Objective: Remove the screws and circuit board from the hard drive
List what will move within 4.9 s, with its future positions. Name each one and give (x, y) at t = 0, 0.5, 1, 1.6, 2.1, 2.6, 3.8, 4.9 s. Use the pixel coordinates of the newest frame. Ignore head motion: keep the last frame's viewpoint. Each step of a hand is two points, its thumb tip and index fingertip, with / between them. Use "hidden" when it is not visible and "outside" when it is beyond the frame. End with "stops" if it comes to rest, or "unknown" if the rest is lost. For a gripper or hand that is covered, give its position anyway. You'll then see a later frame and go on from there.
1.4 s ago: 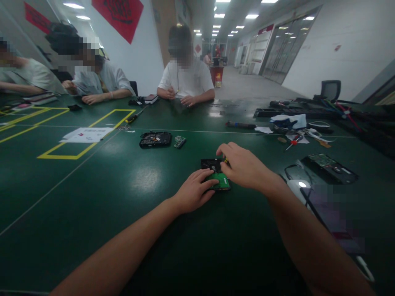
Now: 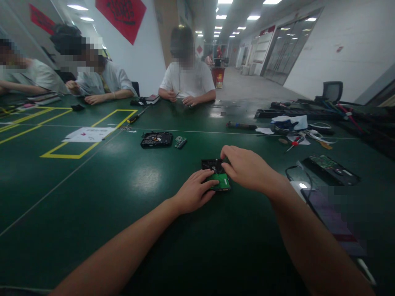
yellow and black screwdriver: (225, 162) (226, 162) (225, 160) (226, 161) (231, 153) (241, 154) (229, 156) (229, 157)
left hand: (213, 193)/(219, 183) (213, 193)/(219, 183) (213, 193)/(219, 183) (213, 193)/(219, 182) (237, 208)/(249, 201) (314, 222)/(335, 211) (214, 195)/(219, 177) (213, 194)/(218, 181)
right hand: (227, 165)/(223, 160) (223, 160)/(225, 159) (225, 162)/(222, 160) (226, 163)/(221, 161) (231, 157)/(225, 154) (239, 157)/(233, 154) (228, 159)/(226, 157) (228, 160)/(225, 159)

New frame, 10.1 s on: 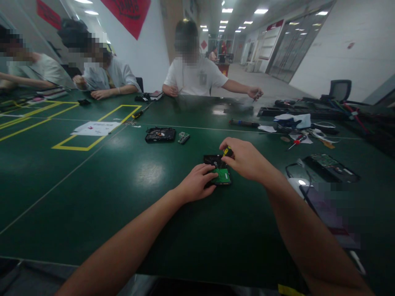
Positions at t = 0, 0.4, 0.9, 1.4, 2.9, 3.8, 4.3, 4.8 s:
right hand: (225, 157)/(220, 152) (221, 155)/(219, 148) (221, 150)/(221, 149) (226, 152)/(219, 147) (222, 153)/(216, 149) stops

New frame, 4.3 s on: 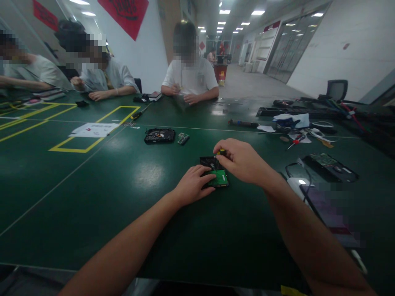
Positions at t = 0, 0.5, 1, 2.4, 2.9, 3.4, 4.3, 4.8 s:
right hand: (220, 155)/(215, 155) (221, 153)/(215, 148) (222, 152)/(218, 150) (224, 157)/(220, 154) (227, 161)/(221, 158) (225, 160)/(221, 158) (222, 157)/(223, 155) (216, 157)/(215, 156)

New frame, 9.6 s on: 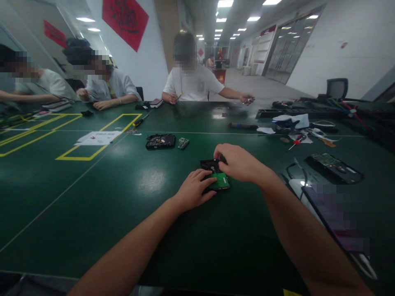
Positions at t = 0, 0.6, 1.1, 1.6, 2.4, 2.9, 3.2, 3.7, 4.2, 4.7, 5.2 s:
right hand: (222, 161)/(218, 160) (222, 160)/(219, 159) (221, 161)/(216, 157) (220, 159)/(216, 153) (218, 156)/(220, 154) (220, 160)/(216, 151) (219, 160)/(219, 156) (220, 160)/(216, 156) (221, 160)/(219, 155) (223, 159)/(222, 154) (222, 160)/(218, 157)

